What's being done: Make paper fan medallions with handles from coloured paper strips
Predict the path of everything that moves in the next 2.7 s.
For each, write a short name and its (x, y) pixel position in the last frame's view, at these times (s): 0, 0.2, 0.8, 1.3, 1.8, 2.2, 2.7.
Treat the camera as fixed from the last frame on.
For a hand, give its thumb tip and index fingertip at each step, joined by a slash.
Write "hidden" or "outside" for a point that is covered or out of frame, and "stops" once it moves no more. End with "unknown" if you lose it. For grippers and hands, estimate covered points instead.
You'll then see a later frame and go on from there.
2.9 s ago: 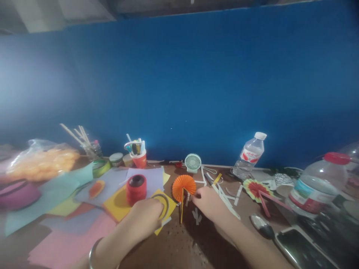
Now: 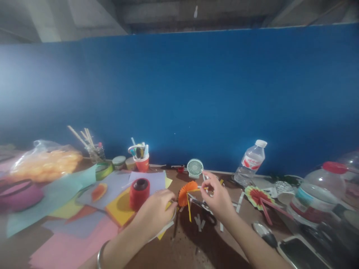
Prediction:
orange paper fan with yellow handles: (188, 194) (188, 217) (158, 238) (153, 245) (151, 248) (152, 249) (153, 250)
small piece of white tape: (204, 179) (209, 164) (192, 189) (189, 223) (185, 229) stops
left hand: (175, 202)/(178, 206) (176, 196)/(179, 202) (183, 215)/(183, 210) (179, 234)/(183, 230) (183, 238)/(184, 232) (183, 241)/(183, 236) (185, 240)/(185, 233)
right hand: (205, 189)/(203, 173) (205, 186)/(208, 165) (202, 190)/(197, 193) (197, 223)/(191, 209) (195, 226)/(189, 216) (193, 227)/(187, 219) (195, 227)/(188, 220)

